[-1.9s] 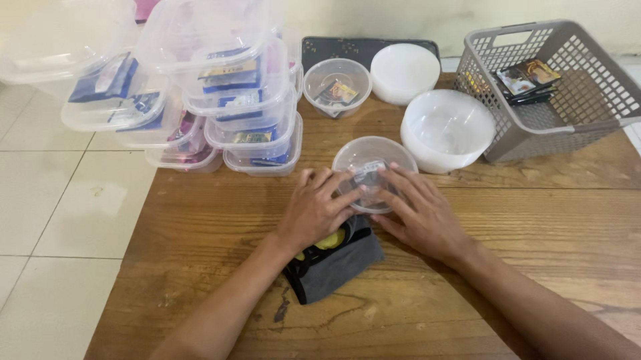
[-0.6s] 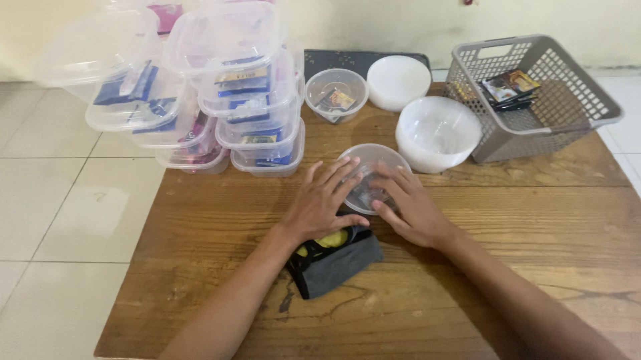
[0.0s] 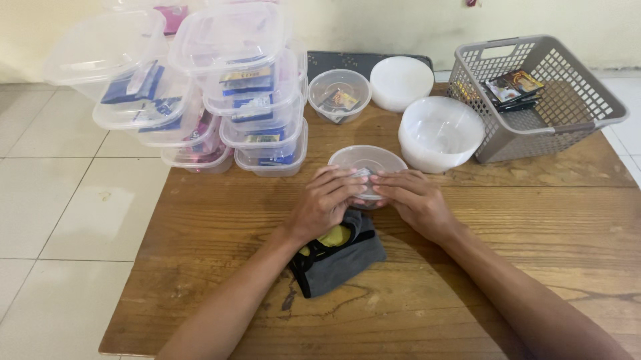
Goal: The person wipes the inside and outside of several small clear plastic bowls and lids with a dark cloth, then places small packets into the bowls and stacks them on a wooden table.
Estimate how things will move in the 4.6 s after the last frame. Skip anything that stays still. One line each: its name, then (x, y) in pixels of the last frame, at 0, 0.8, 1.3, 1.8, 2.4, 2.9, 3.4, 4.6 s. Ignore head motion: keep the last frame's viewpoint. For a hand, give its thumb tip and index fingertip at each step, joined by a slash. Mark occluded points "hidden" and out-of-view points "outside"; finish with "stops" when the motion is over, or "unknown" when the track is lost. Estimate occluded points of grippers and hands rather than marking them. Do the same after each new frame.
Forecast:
clear lidded bowl with packets: (367, 176) (365, 176) (372, 177) (355, 81) (329, 79) (338, 82) stops
dark gray cloth: (339, 255) (339, 255) (339, 255) (339, 255) (339, 255) (339, 249) (350, 234) (351, 232)
left hand: (356, 199)/(363, 190) (343, 206)/(359, 187) (356, 217)/(340, 152) (359, 207)/(350, 179) (358, 199)/(351, 177) (334, 266)/(317, 204) (350, 215)/(344, 189) (353, 217)/(340, 197)
right hand: (385, 199)/(375, 187) (390, 210)/(379, 192) (407, 195)/(391, 188) (386, 112)/(368, 98) (356, 118)/(350, 98) (362, 247)/(355, 216) (382, 217)/(387, 195) (373, 223)/(374, 198)

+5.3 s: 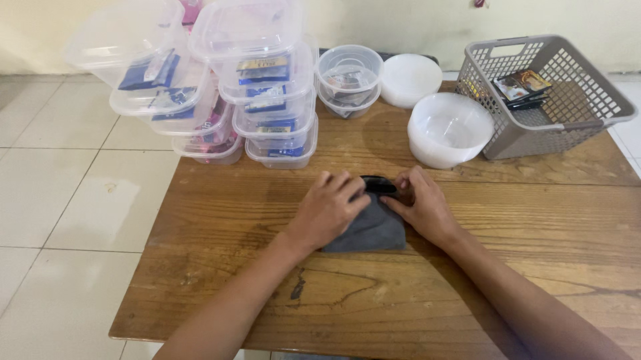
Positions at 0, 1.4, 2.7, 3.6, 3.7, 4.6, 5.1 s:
dark gray cloth: (369, 220) (374, 193) (381, 194) (377, 192) (376, 191) (381, 191) (387, 188)
left hand: (358, 204)/(362, 199) (368, 206)/(372, 190) (371, 207)/(372, 185) (376, 198)/(369, 182) (376, 199)/(367, 181) (381, 201)/(371, 185) (382, 206)/(381, 186)
right hand: (384, 200)/(402, 184) (392, 202)/(400, 188) (399, 202)/(402, 179) (396, 196)/(398, 187) (395, 197)/(397, 182) (396, 198)/(400, 199) (387, 205)/(392, 173)

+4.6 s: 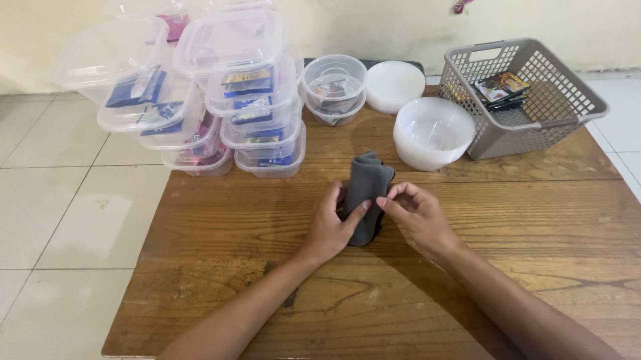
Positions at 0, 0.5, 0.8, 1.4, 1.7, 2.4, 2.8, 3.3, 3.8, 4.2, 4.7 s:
dark gray cloth: (368, 195) (373, 192) (392, 187) (438, 196) (442, 199) (445, 195) (443, 194) (416, 195) (395, 186) (437, 166) (415, 175)
empty clear plastic bowl: (434, 128) (434, 128) (434, 128) (434, 128) (433, 127) (438, 126) (427, 131) (364, 160) (362, 164) (367, 171) (377, 179)
left hand: (369, 204)/(358, 189) (370, 210)/(368, 189) (365, 211)/(365, 205) (413, 179)/(409, 155) (425, 157)/(433, 144) (436, 148)/(438, 147) (395, 155)/(418, 154) (350, 194)/(360, 189) (341, 198)/(353, 188) (338, 200)/(351, 192) (346, 205)/(359, 198)
right hand: (384, 201)/(388, 202) (374, 209)/(378, 177) (411, 213)/(386, 184) (470, 217)/(432, 195) (484, 240)/(430, 194) (465, 218)/(439, 190) (463, 216)/(440, 193) (436, 217)/(412, 201) (403, 199)/(387, 181) (445, 177)/(440, 153) (423, 197)/(410, 167)

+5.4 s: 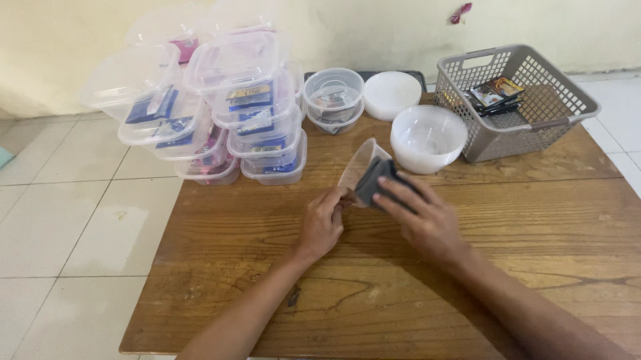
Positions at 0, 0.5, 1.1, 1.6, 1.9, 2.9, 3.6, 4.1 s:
dark gray cloth: (386, 185) (433, 175) (388, 222) (414, 196) (427, 177) (378, 214) (394, 194) (373, 232)
empty clear plastic bowl: (365, 172) (396, 187) (396, 180) (355, 163) (381, 183) (371, 199) (377, 200) (380, 201)
left hand: (340, 203)/(352, 197) (354, 216)/(366, 219) (364, 212)/(373, 217) (335, 197)/(347, 189) (354, 217)/(367, 213) (383, 237)/(373, 186) (379, 219)/(368, 178) (375, 229)/(364, 171)
right hand: (401, 210)/(377, 196) (432, 182)/(429, 158) (392, 213)/(388, 197) (423, 197)/(419, 172) (432, 192)/(427, 165) (398, 231)/(374, 210) (392, 202)/(391, 171) (398, 242)/(367, 233)

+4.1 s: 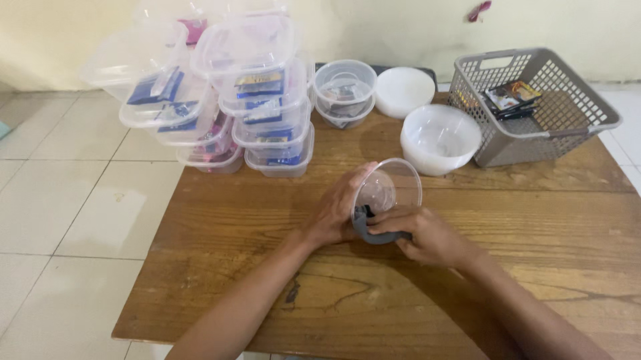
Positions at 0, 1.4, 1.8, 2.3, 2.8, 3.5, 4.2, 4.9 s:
dark gray cloth: (377, 229) (437, 172) (429, 173) (433, 177) (390, 237) (408, 213) (378, 205) (415, 210)
empty clear plastic bowl: (387, 198) (368, 179) (365, 170) (389, 183) (397, 176) (366, 159) (392, 189) (392, 194)
left hand: (378, 226)/(372, 167) (374, 214)/(377, 199) (344, 201)/(360, 197) (353, 210)/(369, 210) (372, 215)/(379, 213) (339, 192)/(356, 192) (367, 206)/(370, 197) (374, 220)/(373, 192)
right hand: (402, 240)/(371, 229) (444, 187)/(450, 155) (438, 192)/(433, 164) (441, 185)/(439, 160) (391, 232)/(385, 199) (420, 219)/(405, 184) (384, 226)/(377, 202) (436, 192)/(417, 192)

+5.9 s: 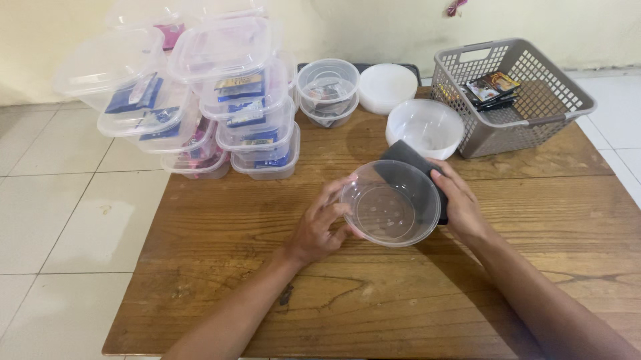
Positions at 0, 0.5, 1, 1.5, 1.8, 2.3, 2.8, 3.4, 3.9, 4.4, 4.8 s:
dark gray cloth: (417, 178) (411, 204) (412, 191) (410, 191) (419, 191) (419, 193) (420, 194) (449, 202) stops
empty clear plastic bowl: (391, 203) (371, 171) (360, 170) (353, 173) (353, 167) (352, 168) (347, 165) stops
small dark packet: (491, 87) (491, 87) (491, 87) (491, 87) (491, 87) (491, 87) (491, 87) (491, 87) (478, 90) (484, 94) (504, 56)
left hand: (361, 227)/(352, 213) (352, 205)/(339, 199) (352, 204)/(337, 194) (351, 205)/(335, 191) (346, 200)/(333, 188) (350, 204)/(347, 196) (338, 196)/(345, 188) (354, 206)/(358, 184) (350, 205)/(346, 178) stops
right hand: (436, 171)/(420, 163) (421, 192)/(409, 184) (423, 212)/(413, 196) (412, 206)/(418, 196) (421, 198)/(429, 194) (419, 195)/(427, 191) (422, 205)/(426, 199) (484, 124)/(480, 119) (491, 115)/(474, 115) (491, 104)/(482, 96) (513, 69)/(515, 46)

